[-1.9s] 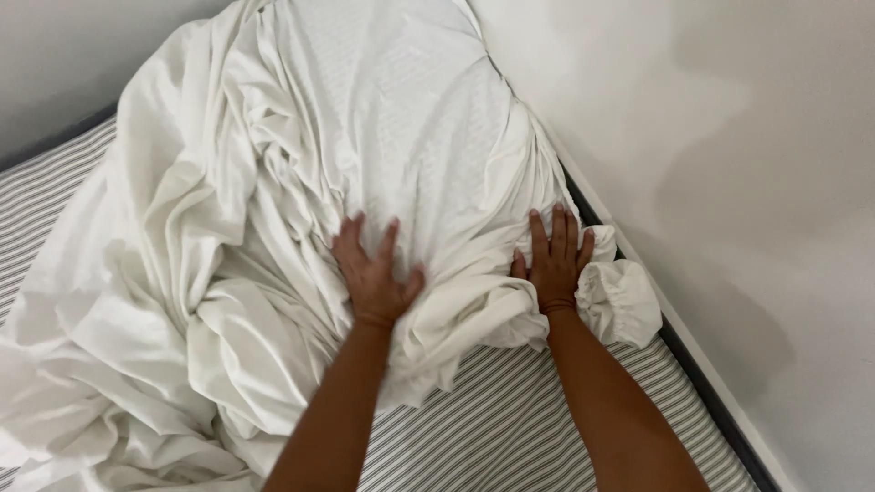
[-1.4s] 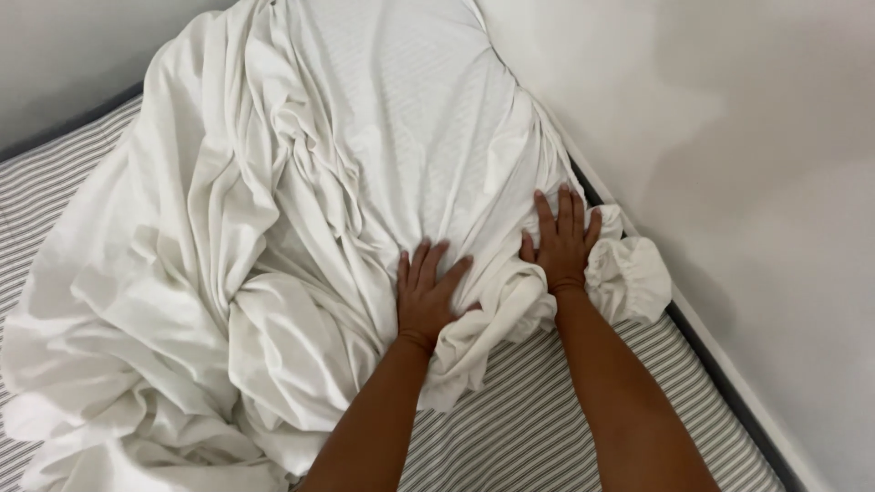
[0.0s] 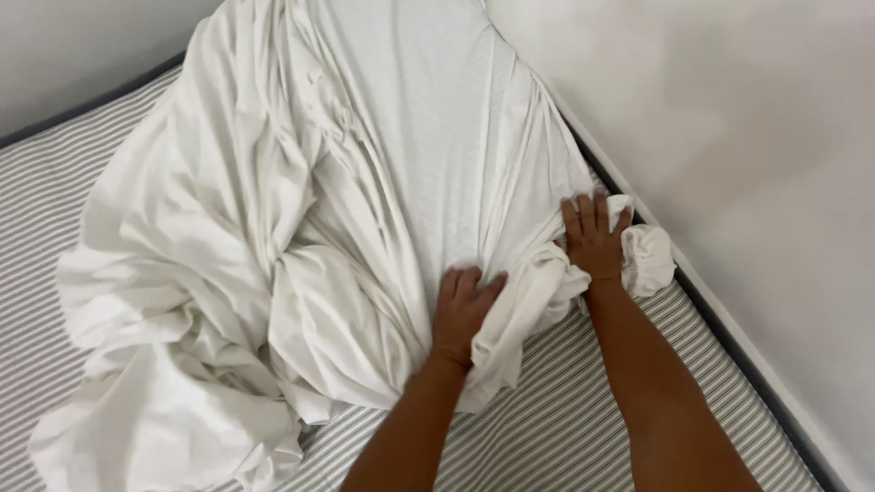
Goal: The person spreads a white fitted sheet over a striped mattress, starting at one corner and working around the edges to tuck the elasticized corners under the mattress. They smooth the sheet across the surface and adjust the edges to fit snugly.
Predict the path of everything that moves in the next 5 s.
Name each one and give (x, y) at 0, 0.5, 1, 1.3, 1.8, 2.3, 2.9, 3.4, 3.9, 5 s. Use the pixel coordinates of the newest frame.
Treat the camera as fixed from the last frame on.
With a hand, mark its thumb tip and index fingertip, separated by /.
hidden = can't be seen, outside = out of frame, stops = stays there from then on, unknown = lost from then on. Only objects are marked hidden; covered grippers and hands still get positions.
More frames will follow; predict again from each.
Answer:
white fitted sheet: (335, 225) (316, 218) (331, 247) (342, 259) (362, 276) (391, 327) (400, 312) (426, 307) (426, 285) (380, 214)
left hand: (489, 288)/(500, 272) (468, 286)/(488, 263) (479, 291)/(493, 270) (508, 343)/(512, 308) (520, 402)/(501, 345) outside/(467, 488) outside/(508, 483) (523, 372)/(492, 314) (492, 333)/(440, 284) (588, 223)/(598, 205)
right hand: (553, 233)/(567, 200) (560, 258)/(576, 222) (589, 366)/(602, 327) (589, 349)/(603, 306) (638, 379)/(652, 338) (755, 381)/(742, 352) (731, 398)/(725, 371) (668, 344)/(662, 330) (627, 281)/(651, 244) (607, 295)/(647, 273)

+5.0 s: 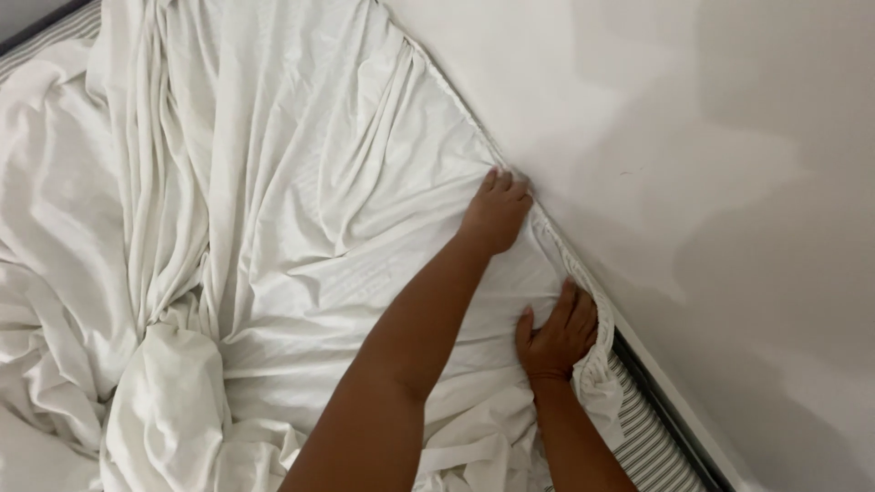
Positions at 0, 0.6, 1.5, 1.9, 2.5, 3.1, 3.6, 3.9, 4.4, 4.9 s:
white fitted sheet: (260, 246) (266, 240) (287, 238) (289, 227) (246, 237) (246, 229) (252, 215) (260, 216) (257, 198) (234, 212)
left hand: (516, 216)/(528, 193) (524, 248)/(533, 221) (547, 280)/(557, 257) (544, 283)/(549, 270) (527, 269)/(546, 254) (424, 153)/(441, 121) (431, 161)/(433, 142) (431, 164)/(428, 149) (429, 175)/(434, 134) (410, 123)/(405, 91)
right hand: (529, 307)/(571, 280) (529, 305)/(560, 284) (527, 302)/(570, 277) (536, 304)/(568, 291) (530, 308)/(563, 290) stops

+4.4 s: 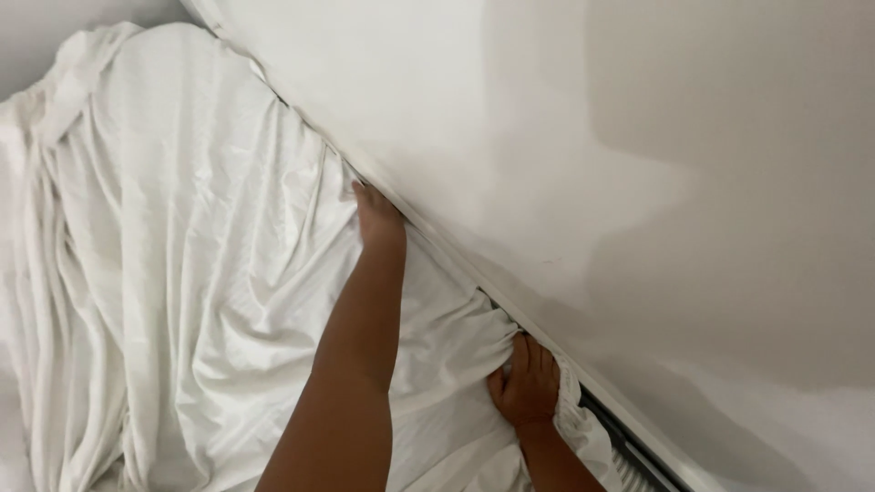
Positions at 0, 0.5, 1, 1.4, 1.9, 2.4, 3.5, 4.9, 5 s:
white fitted sheet: (226, 280) (203, 298) (191, 279) (205, 276) (211, 297) (217, 297) (236, 315) (238, 396) (244, 396)
left hand: (391, 235)/(391, 196) (367, 192)/(359, 164) (360, 185)/(358, 173) (373, 195)/(373, 171) (379, 238)/(373, 211) (392, 256)/(402, 232) (466, 321)/(473, 297) (471, 357)/(480, 303) (472, 354)/(484, 302)
right hand: (494, 364)/(519, 333) (499, 366)/(524, 336) (505, 368)/(525, 341) (498, 363)/(517, 334) (491, 368)/(506, 337) (483, 366)/(503, 335) (480, 366)/(501, 335) (542, 355)/(557, 325) (550, 362)/(565, 328)

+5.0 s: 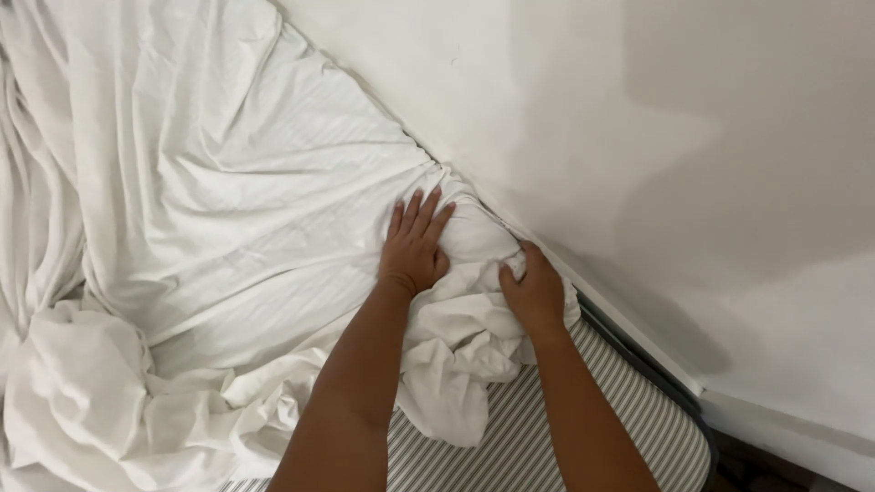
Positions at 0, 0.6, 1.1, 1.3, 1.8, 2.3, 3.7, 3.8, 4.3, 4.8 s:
white fitted sheet: (232, 239) (256, 202) (253, 236) (245, 257) (249, 247) (245, 254) (162, 310) (177, 301) (250, 296) (260, 311)
left hand: (434, 250)/(450, 203) (474, 333)/(486, 298) (496, 393)/(502, 353) (496, 408)/(498, 362) (473, 382)/(484, 349) (485, 406)/(475, 359) outside/(362, 430) outside/(336, 426) outside/(409, 486) (369, 458)/(372, 433)
right hand: (501, 264)/(521, 239) (517, 274)/(544, 231) (550, 304)/(578, 287) (571, 301)/(590, 296) (570, 323)/(576, 298) (531, 335)/(547, 315) (506, 395)/(505, 370) (522, 398)/(515, 366) (626, 378)/(628, 365) (591, 407)/(614, 387)

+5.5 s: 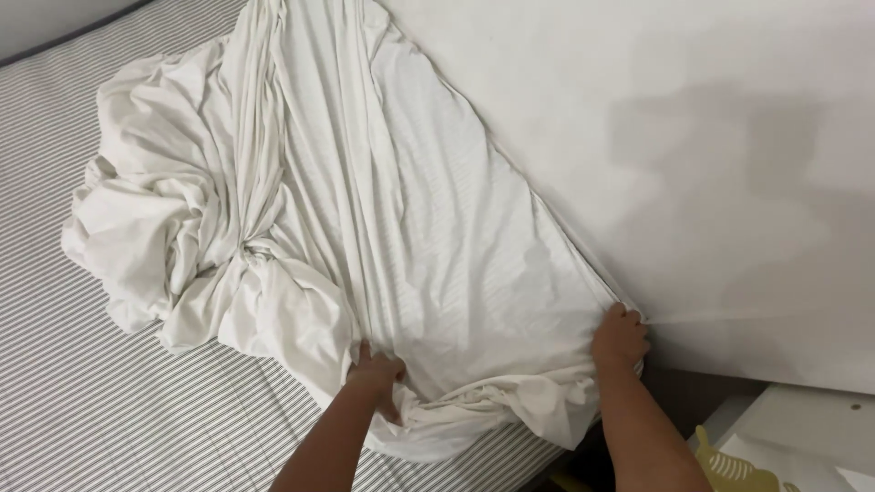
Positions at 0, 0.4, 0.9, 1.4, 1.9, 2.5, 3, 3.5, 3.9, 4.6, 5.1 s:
white fitted sheet: (349, 239) (337, 235) (331, 244) (337, 222) (349, 231) (351, 237) (356, 240) (368, 251) (360, 238) (372, 222) (376, 205)
left hand: (389, 428)/(399, 380) (392, 430)/(393, 378) (290, 467)/(306, 451) (448, 377)/(466, 342) (478, 420)/(510, 412) (498, 411)/(517, 392) (515, 415)/(536, 411) (513, 467)/(540, 447) (525, 392)/(546, 380) (498, 356)/(526, 337) (505, 347)/(528, 302)
right hand: (607, 315)/(618, 309) (615, 319)/(629, 301) (627, 338)/(638, 331) (578, 324)/(579, 312) (603, 328)/(611, 329) (614, 331)/(634, 354) (616, 346)/(637, 360) (612, 340)/(630, 349) (605, 347)/(620, 352) (603, 275)/(611, 274) (586, 221)/(605, 230)

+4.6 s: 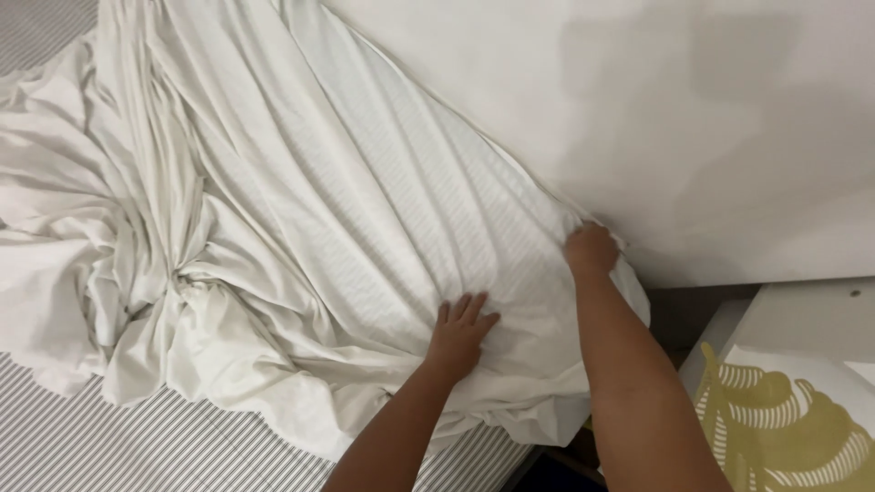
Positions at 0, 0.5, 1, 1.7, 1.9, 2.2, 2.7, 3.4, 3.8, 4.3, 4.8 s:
white fitted sheet: (301, 232) (297, 214) (296, 208) (303, 216) (307, 236) (296, 238) (238, 264) (256, 287) (262, 303) (268, 313) (247, 319)
left hand: (472, 346)/(498, 318) (478, 335)/(492, 281) (476, 322)/(486, 265) (307, 365)/(236, 345) (278, 385)/(241, 356) (275, 400)/(251, 393) (211, 421)/(252, 394) (252, 439)/(253, 407) (150, 469)/(141, 444) outside outside
right hand: (569, 227)/(579, 222) (538, 173)/(563, 175) (529, 148)/(561, 159) (419, 256)/(424, 228) (332, 389)/(328, 343) (318, 379)/(325, 371) (355, 408)/(365, 400) (389, 415)/(381, 397) (389, 445)/(376, 435) (411, 404)/(422, 393) (197, 459)/(211, 425)

